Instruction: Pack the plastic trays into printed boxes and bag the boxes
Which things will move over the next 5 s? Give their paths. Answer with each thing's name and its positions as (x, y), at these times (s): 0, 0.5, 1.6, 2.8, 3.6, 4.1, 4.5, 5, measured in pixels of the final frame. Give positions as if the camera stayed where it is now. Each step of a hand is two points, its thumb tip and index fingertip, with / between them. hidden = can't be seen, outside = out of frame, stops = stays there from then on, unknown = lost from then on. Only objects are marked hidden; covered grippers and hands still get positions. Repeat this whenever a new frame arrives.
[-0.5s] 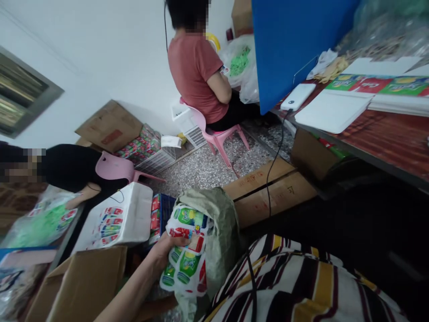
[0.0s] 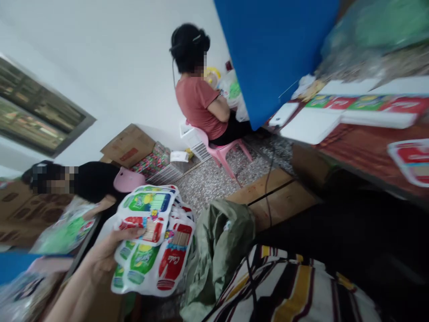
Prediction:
bunch of printed plastic trays: (153, 240) (300, 109) hidden hidden hidden hidden hidden hidden
red and green printed plastic tray: (412, 163) (412, 163) (412, 163) (412, 163) (412, 163) outside outside outside
left hand: (145, 236)/(148, 220) outside/(393, 17) outside unknown

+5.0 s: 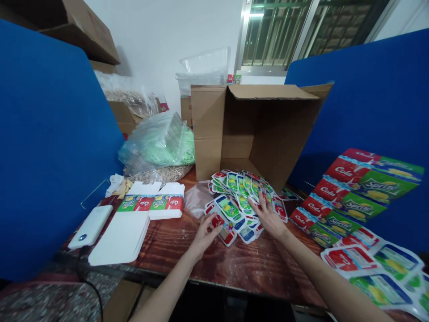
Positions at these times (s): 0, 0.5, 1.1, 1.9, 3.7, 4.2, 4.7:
printed Cola and Sprite folding box: (141, 209) (141, 209) (141, 209) (141, 209) (245, 240) (272, 282) (272, 297)
left hand: (221, 226)/(217, 214) (223, 237)/(221, 220) (224, 234)/(223, 223) (176, 212)/(178, 204) unknown
right hand: (264, 214)/(249, 199) (267, 207)/(253, 191) (270, 217)/(258, 200) (228, 226)/(228, 209) (241, 242)/(262, 215) (299, 274)/(284, 248) (341, 302)/(339, 291)

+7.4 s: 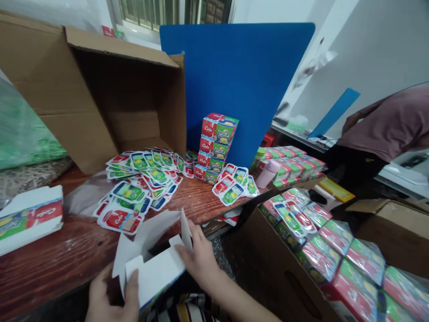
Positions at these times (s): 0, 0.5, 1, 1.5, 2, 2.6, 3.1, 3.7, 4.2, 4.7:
printed Cola and Sprite folding box: (156, 264) (160, 264) (156, 264) (164, 266) (161, 270) (163, 274) (159, 274) (162, 273) (157, 276) (160, 273)
right hand: (184, 245)/(185, 219) (189, 250)/(179, 230) (181, 257)/(174, 234) (178, 234)/(176, 234) (171, 241)/(169, 233) (168, 253)/(164, 248) (170, 260)/(161, 241) (169, 263)/(166, 257) (174, 272)/(172, 252) (168, 255)/(157, 236)

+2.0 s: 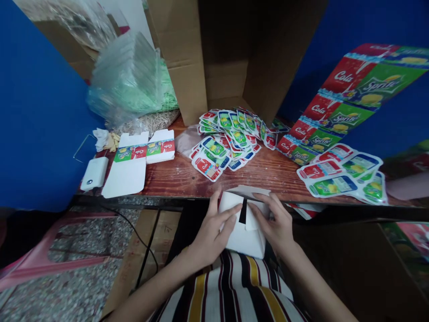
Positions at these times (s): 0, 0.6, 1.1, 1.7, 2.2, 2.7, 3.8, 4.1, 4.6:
left hand: (233, 220)/(241, 205) (231, 217)/(236, 203) (232, 215)/(234, 199) (226, 214)/(230, 203) (228, 213)/(223, 203) (225, 210)/(222, 200) (220, 198)/(223, 192) (219, 197)/(223, 192) (222, 198)/(226, 196)
right hand: (253, 205)/(253, 197) (246, 213)/(244, 207) (246, 219)/(243, 200) (244, 220)/(243, 215) (256, 233)/(260, 216) (242, 213)/(236, 194) (236, 208)/(229, 189) (244, 209)/(237, 188) (243, 213)/(237, 195)

